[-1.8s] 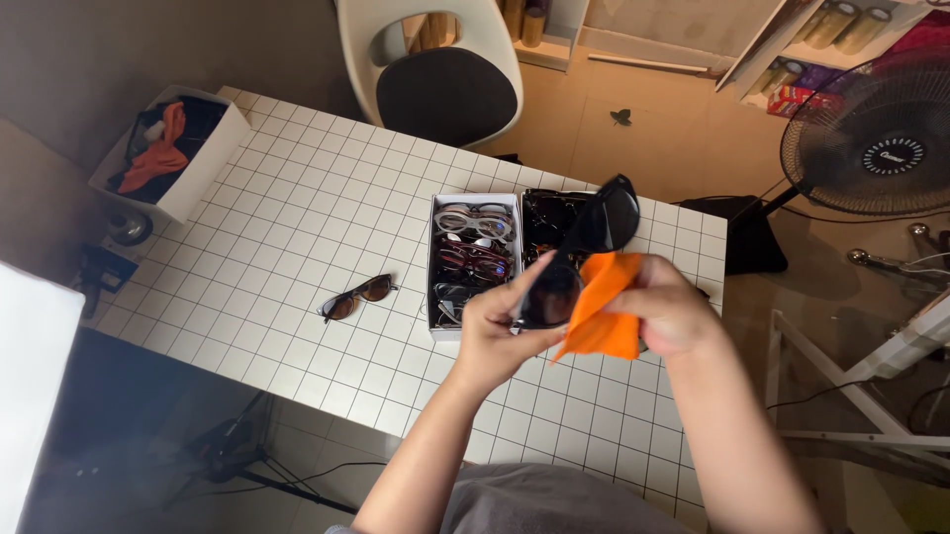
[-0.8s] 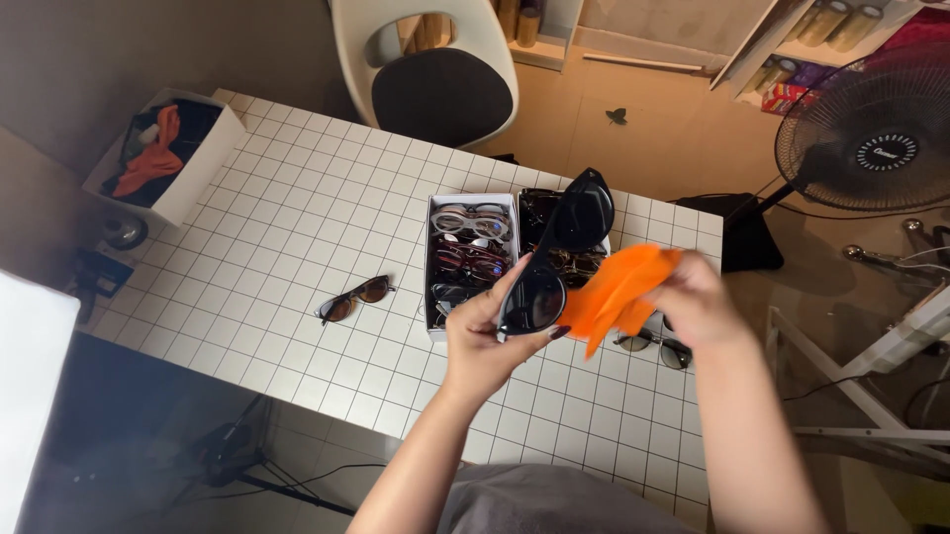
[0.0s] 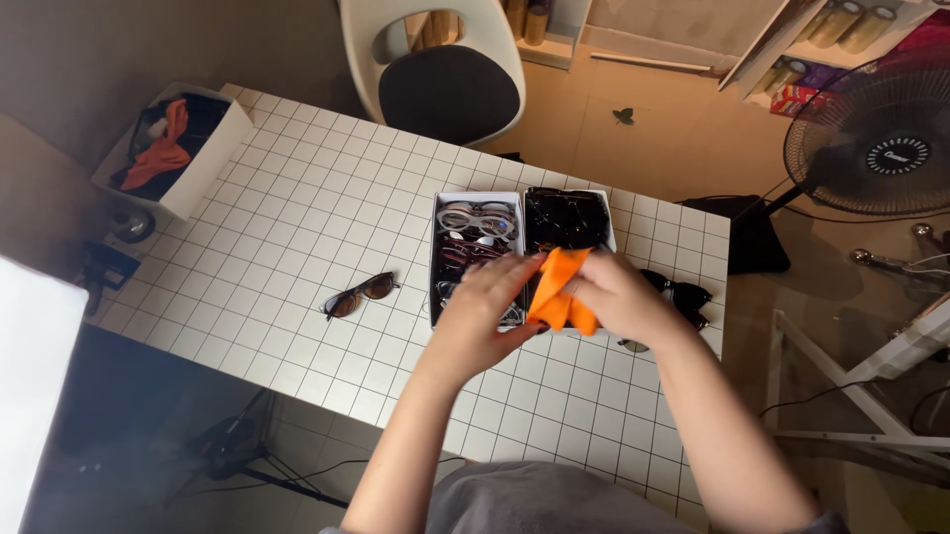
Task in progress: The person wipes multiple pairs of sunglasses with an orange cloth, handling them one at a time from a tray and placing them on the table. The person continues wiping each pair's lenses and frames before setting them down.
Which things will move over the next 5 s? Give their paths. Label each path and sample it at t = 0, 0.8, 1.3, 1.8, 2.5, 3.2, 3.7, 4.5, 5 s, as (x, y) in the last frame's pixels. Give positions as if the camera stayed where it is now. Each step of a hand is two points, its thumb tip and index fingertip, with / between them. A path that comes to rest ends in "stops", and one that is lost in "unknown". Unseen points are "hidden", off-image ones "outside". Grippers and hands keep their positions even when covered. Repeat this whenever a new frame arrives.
orange cleaning cloth: (560, 292) (638, 291) (552, 274) (595, 251) (519, 256) (458, 281) (413, 308) (411, 328) (412, 327)
black sunglasses: (522, 297) (515, 301) (534, 307) (541, 289) (473, 293) (367, 289) (359, 292) (376, 302) (371, 297)
left hand: (538, 328)/(539, 257) (525, 327)/(507, 289) (563, 333)/(512, 314) (553, 312)/(526, 281) (502, 303)/(468, 261) (398, 296)/(368, 262) (384, 307)/(377, 265) (349, 318)/(333, 308) (355, 311)/(333, 298)
right hand: (563, 277)/(553, 275) (634, 266)/(628, 273) (554, 269)/(545, 262) (594, 269)/(590, 252) (519, 274)/(511, 265) (455, 277)/(448, 266) (395, 269)/(391, 267) (412, 291)/(417, 280) (411, 301)/(415, 274)

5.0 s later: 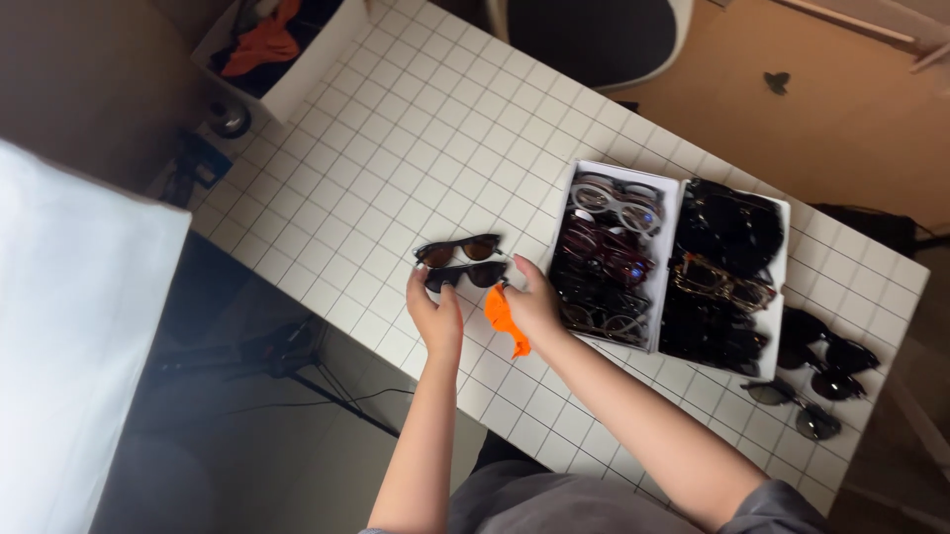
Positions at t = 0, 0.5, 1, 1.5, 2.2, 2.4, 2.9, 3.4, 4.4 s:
orange cleaning cloth: (503, 317) (703, 344) (757, 345) (770, 361) (849, 388) (858, 403) (862, 401) (853, 402) (791, 310)
dark tortoiseshell sunglasses: hidden hidden hidden (699, 317) (801, 324) (821, 344) (829, 326) (820, 311) (727, 315)
left hand: (445, 286)/(424, 267) (569, 292)/(570, 276) (667, 275)/(670, 262) (659, 317)/(663, 307) (701, 271)/(728, 282) (686, 286)/(749, 305) (737, 325)/(757, 302) (699, 323)/(713, 336) (708, 366)/(695, 312)
right hand: (508, 289)/(516, 259) (703, 313)/(699, 299) (768, 313)/(764, 301) (746, 327)/(740, 316) outside/(878, 337) outside/(906, 360) outside/(899, 350) outside/(900, 367) (846, 319)/(803, 283)

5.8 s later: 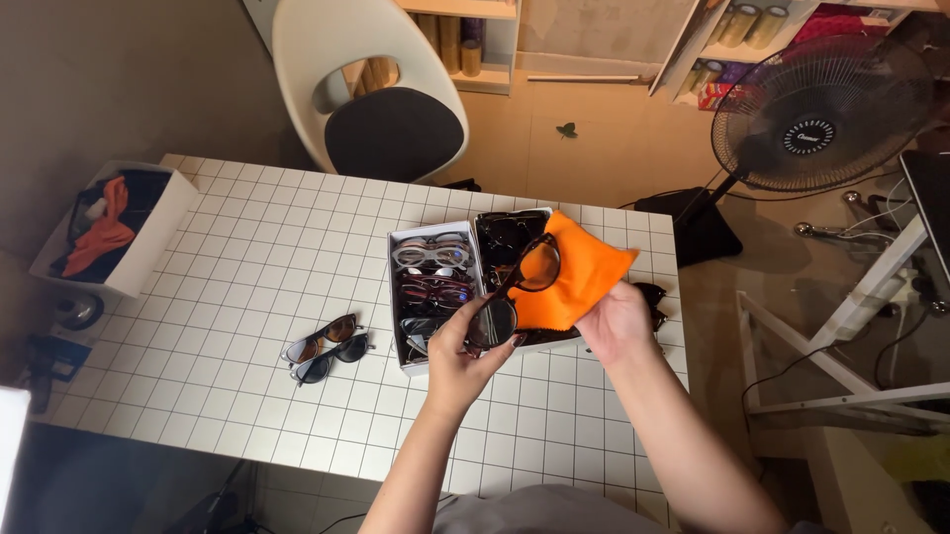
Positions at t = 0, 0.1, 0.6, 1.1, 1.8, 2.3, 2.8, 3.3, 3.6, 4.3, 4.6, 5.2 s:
orange cleaning cloth: (572, 273) (572, 277) (567, 285) (574, 285) (611, 301) (603, 302) (554, 297) (555, 293) (565, 306) (596, 315) (581, 301) (603, 333)
dark tortoiseshell sunglasses: (514, 292) (520, 296) (530, 320) (527, 322) (525, 320) (520, 306) (516, 318) (514, 324) (514, 319) (517, 323) (522, 333) (539, 321)
left hand: (516, 337)/(490, 295) (520, 342)/(494, 298) (533, 363)/(517, 300) (531, 366)/(517, 303) (520, 375)/(512, 307) (518, 361)/(500, 298) (514, 362)/(502, 299) (515, 369)/(502, 307) (511, 370)/(501, 308) (506, 378)/(500, 312) (517, 378)/(511, 311) (529, 387)/(519, 313)
right hand: (604, 265)/(579, 247) (590, 263)/(568, 248) (556, 286)/(554, 265) (586, 276)/(576, 257) (599, 300)/(593, 288) (594, 288)/(583, 276) (546, 280)/(543, 264) (568, 283)/(556, 266) (553, 296)/(545, 284) (595, 304)/(579, 291) (572, 288)/(572, 275) (610, 319)/(592, 309)

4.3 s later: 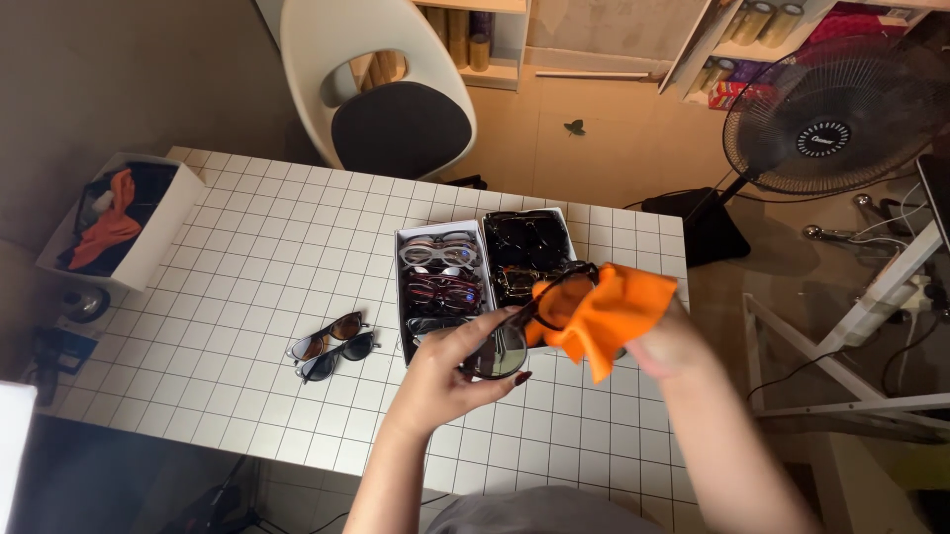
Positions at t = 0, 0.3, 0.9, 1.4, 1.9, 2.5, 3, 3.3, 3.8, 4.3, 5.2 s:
orange cleaning cloth: (609, 314) (593, 300) (616, 332) (609, 315) (575, 327) (583, 330) (590, 325) (583, 325) (580, 342) (588, 335) (558, 309)
dark tortoiseshell sunglasses: (530, 322) (534, 332) (553, 320) (565, 300) (570, 270) (563, 269) (576, 271) (559, 268) (537, 272) (561, 277) (542, 255)
left hand: (518, 378)/(513, 311) (529, 378)/(524, 310) (542, 387)/(533, 313) (571, 371)/(546, 289) (546, 355)/(541, 271) (559, 354)/(535, 274) (563, 360)/(551, 277) (557, 351)/(536, 276) (564, 350)/(510, 284) (574, 357)/(534, 286) (536, 338)/(525, 257)
right hand: (609, 303)/(592, 289) (584, 287)/(584, 274) (623, 318)/(604, 308) (594, 299)/(592, 273) (549, 328)/(548, 305) (579, 325)/(571, 296) (577, 318)/(572, 290) (570, 321)/(565, 296) (578, 336)/(561, 311) (584, 331)/(574, 306) (541, 314)/(538, 289)

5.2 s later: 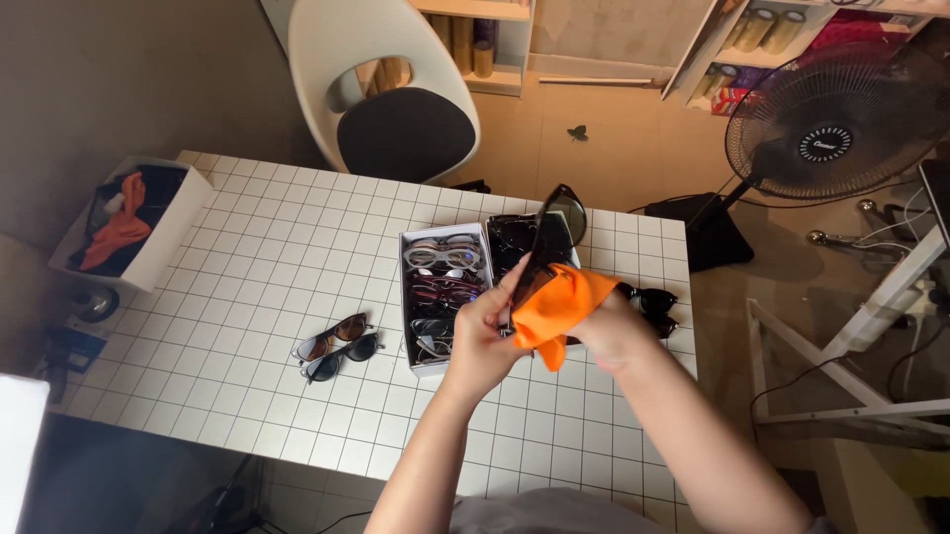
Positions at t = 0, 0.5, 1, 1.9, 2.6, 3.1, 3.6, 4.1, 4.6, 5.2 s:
orange cleaning cloth: (560, 309) (597, 307) (538, 318) (565, 300) (527, 316) (592, 300) (591, 272) (596, 309) (599, 320) (510, 307)
dark tortoiseshell sunglasses: (545, 255) (553, 258) (518, 271) (521, 271) (520, 265) (528, 288) (521, 317) (501, 334) (488, 332) (500, 318)
left hand: (538, 337)/(528, 257) (547, 330)/(533, 256) (514, 346)/(506, 274) (512, 349)/(497, 270) (517, 342)/(505, 274) (521, 368)/(503, 288) (499, 392)/(502, 315) (460, 380)/(470, 319) (496, 354)/(489, 314) (521, 345)/(482, 326)
right hand: (543, 314)/(540, 289) (593, 302)/(579, 288) (528, 323)/(521, 293) (550, 311)/(540, 294) (520, 314)/(516, 286) (608, 290)/(594, 274) (586, 295)/(566, 234) (592, 305)/(576, 297) (593, 314)/(580, 306) (520, 303)/(511, 293)

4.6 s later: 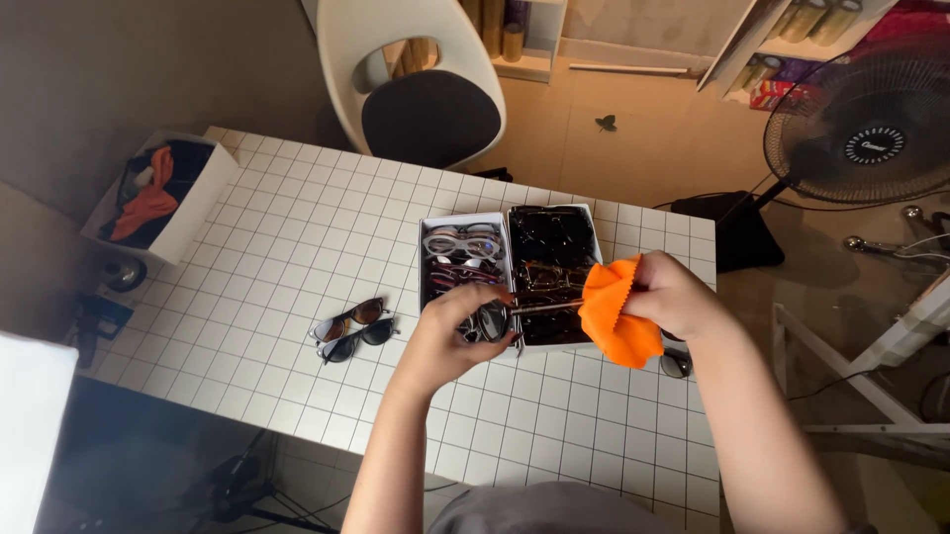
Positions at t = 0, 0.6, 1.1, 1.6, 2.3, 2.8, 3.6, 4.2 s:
orange cleaning cloth: (617, 313) (527, 295) (565, 284) (619, 244) (574, 264) (498, 318) (405, 345) (421, 377)
dark tortoiseshell sunglasses: (505, 317) (517, 304) (510, 297) (499, 312) (467, 304) (432, 297) (358, 329) (370, 343)
left hand: (511, 339)/(507, 299) (537, 332)/(499, 311) (535, 329)/(495, 296) (528, 323)/(493, 289) (495, 302)/(454, 279) (469, 298)/(459, 258) (332, 356)/(324, 342) (351, 361)/(338, 352)
right hand: (612, 306)/(599, 298) (537, 290)/(528, 280) (570, 286)/(558, 272) (586, 266)/(589, 249) (569, 294)/(563, 255) (487, 284)/(483, 269) (404, 305)/(407, 307) (410, 344)/(415, 321)

